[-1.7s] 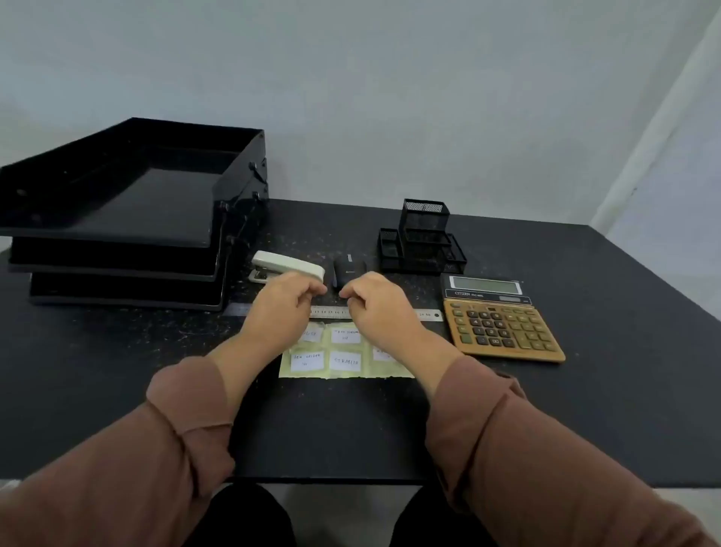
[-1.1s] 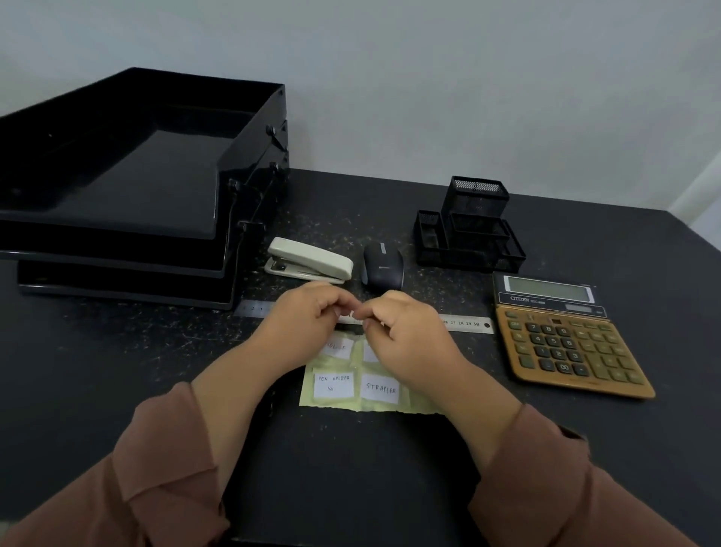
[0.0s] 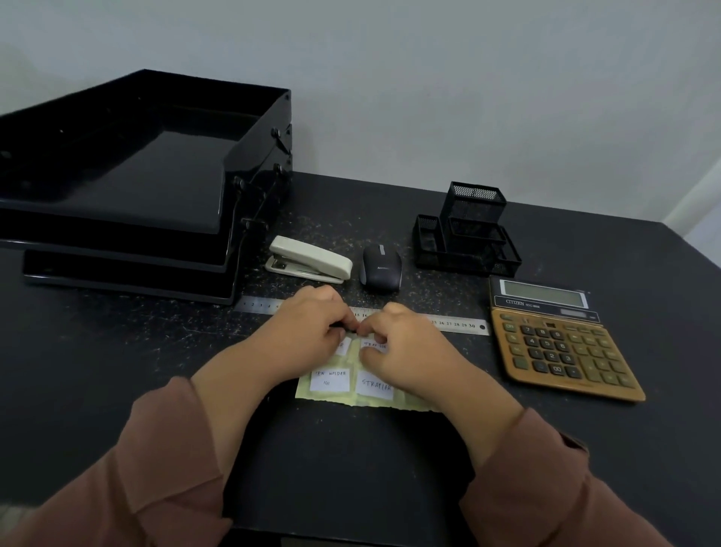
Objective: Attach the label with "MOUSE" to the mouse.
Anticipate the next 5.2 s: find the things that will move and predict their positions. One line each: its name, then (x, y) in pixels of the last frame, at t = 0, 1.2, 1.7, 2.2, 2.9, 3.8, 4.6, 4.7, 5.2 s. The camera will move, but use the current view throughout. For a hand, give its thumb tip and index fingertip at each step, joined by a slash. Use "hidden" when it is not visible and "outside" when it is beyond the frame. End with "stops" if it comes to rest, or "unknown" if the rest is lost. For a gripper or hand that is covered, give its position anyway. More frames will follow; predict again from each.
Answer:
white MOUSE label: (340, 346) (338, 346) (339, 336) (344, 329) (354, 325) (396, 255) (385, 253) stops
left hand: (344, 326)/(362, 325) (346, 329)/(357, 336) (342, 320)/(355, 321) (347, 310)/(356, 279) (347, 304)/(359, 282) (384, 260)/(383, 254) (374, 255)/(372, 237) (373, 255)/(373, 240) (372, 253)/(378, 249)
right hand: (358, 344)/(354, 327) (364, 344)/(353, 324) (367, 343)/(350, 328) (374, 332)/(359, 329) (364, 321)/(367, 332) (405, 265)/(404, 264) (399, 258)/(389, 247) (400, 258)/(390, 247) (398, 263)/(387, 252)

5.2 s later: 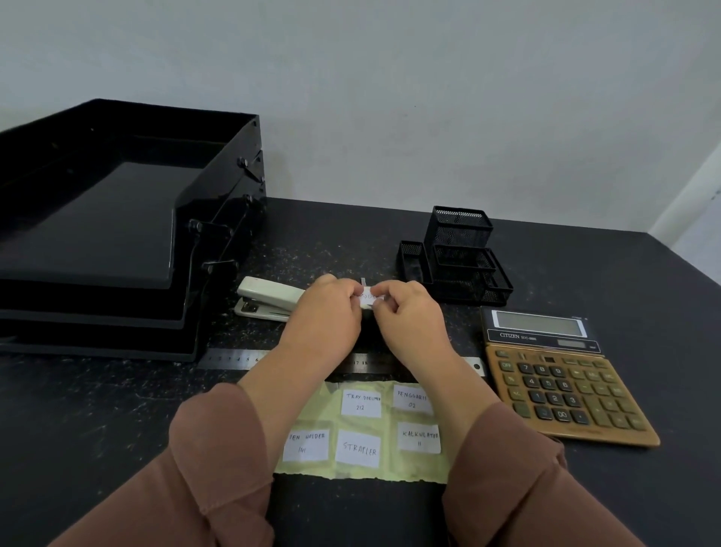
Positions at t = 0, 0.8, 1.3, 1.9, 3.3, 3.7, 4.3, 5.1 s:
right hand: (382, 299)/(370, 287) (368, 294)/(368, 281) (377, 295)/(376, 283) (368, 290)/(365, 283) (385, 293)/(378, 284) (405, 298)/(392, 279) (388, 298)/(384, 297) (388, 298)/(391, 284)

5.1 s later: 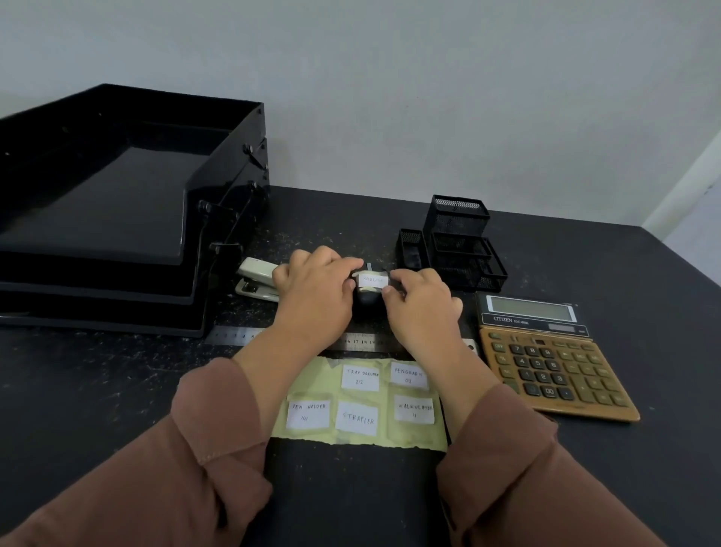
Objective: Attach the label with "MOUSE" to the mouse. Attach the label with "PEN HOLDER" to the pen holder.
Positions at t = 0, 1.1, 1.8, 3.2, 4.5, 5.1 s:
white PEN HOLDER label: (309, 414) (309, 414) (309, 414) (314, 409) (362, 349) (369, 352)
yellow label backing sheet: (359, 400) (359, 400) (359, 400) (359, 402) (351, 424) (351, 395)
left hand: (348, 276)/(362, 257) (299, 373)/(315, 371) (310, 399)/(320, 383) (313, 377)/(339, 346) (349, 367)/(342, 355) (347, 394)/(344, 359)
right hand: (387, 282)/(390, 269) (357, 400)/(335, 367) (321, 406)/(325, 367) (326, 406)/(326, 413) (373, 358)/(369, 336) (382, 358)/(377, 342)

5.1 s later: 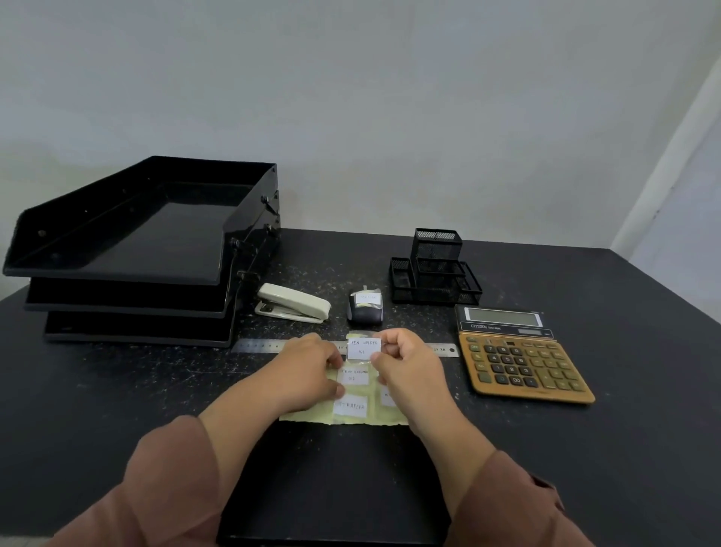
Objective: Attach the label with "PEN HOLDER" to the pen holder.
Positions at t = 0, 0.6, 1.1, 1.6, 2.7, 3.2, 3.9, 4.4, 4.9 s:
white PEN HOLDER label: (363, 348) (391, 317) (425, 304) (432, 294) (431, 289) stops
left hand: (347, 388)/(344, 360) (382, 312)/(379, 314) (419, 301)/(415, 300) (425, 283)/(425, 290) (425, 278)/(427, 271) (426, 278)/(426, 271) (419, 285)/(419, 275) (419, 285)/(420, 274) (425, 270)/(424, 274)
right hand: (374, 354)/(369, 339) (397, 325)/(397, 312) (438, 294)/(433, 292) (445, 281)/(440, 284) (440, 275)/(448, 270) (454, 278)/(447, 271) (440, 289)/(451, 279) (457, 288)/(450, 272) (442, 277)/(449, 273)

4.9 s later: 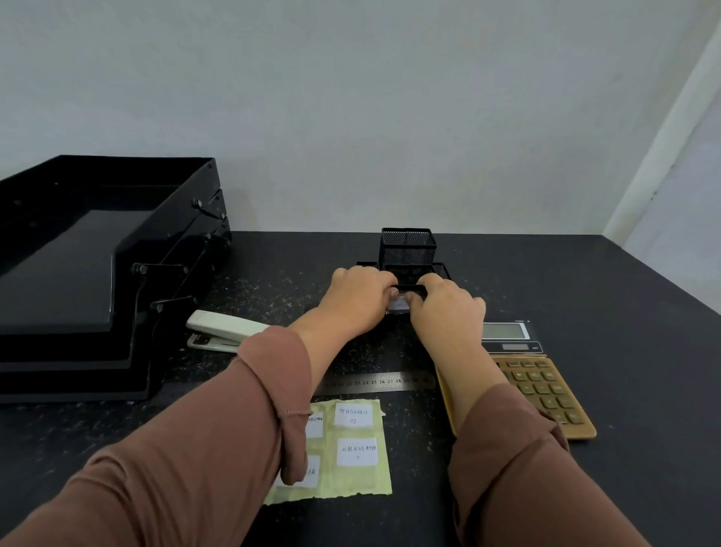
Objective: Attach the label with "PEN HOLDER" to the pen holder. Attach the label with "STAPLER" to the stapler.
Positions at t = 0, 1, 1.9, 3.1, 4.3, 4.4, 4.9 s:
left hand: (393, 281)/(392, 285) (319, 302)/(351, 291) (278, 400)/(300, 397) (310, 442)/(317, 393) (304, 410)/(333, 391) (304, 410)/(335, 391) (301, 410)/(313, 417)
right hand: (413, 288)/(421, 281) (416, 324)/(396, 300) (347, 420)/(327, 392) (334, 422)/(314, 400) (335, 423)/(327, 397) stops

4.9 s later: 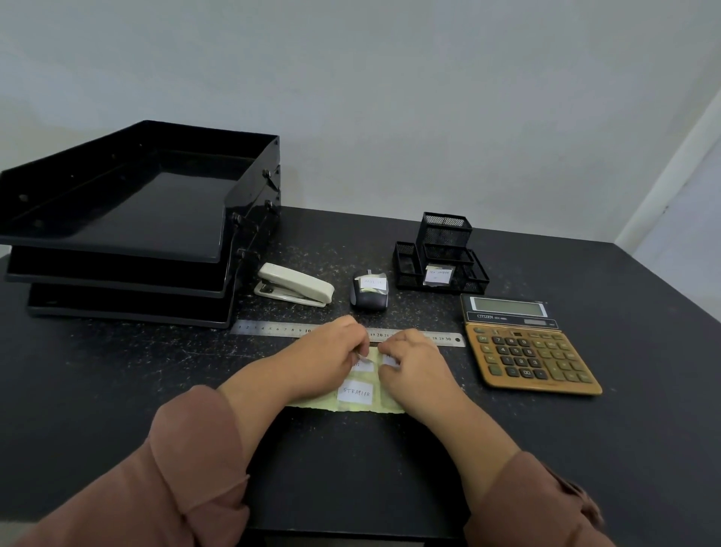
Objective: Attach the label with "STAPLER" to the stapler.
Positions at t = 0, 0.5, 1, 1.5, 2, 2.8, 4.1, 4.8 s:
white tray label: (362, 363) (362, 362) (356, 351) (359, 340) (369, 353) (289, 283) (168, 235) (164, 241)
left hand: (356, 350)/(367, 356) (355, 351)/(368, 360) (349, 340)/(356, 343) (353, 334)/(364, 315) (368, 344)/(378, 313) (279, 279)/(272, 248) (153, 227)/(170, 229) (176, 240)/(180, 236)
right hand: (383, 363)/(374, 347) (384, 364)/(374, 347) (383, 364)/(372, 349) (394, 351)/(375, 340) (384, 348)/(375, 348) (309, 285)/(297, 279) (201, 237)/(192, 245) (163, 234)/(185, 243)

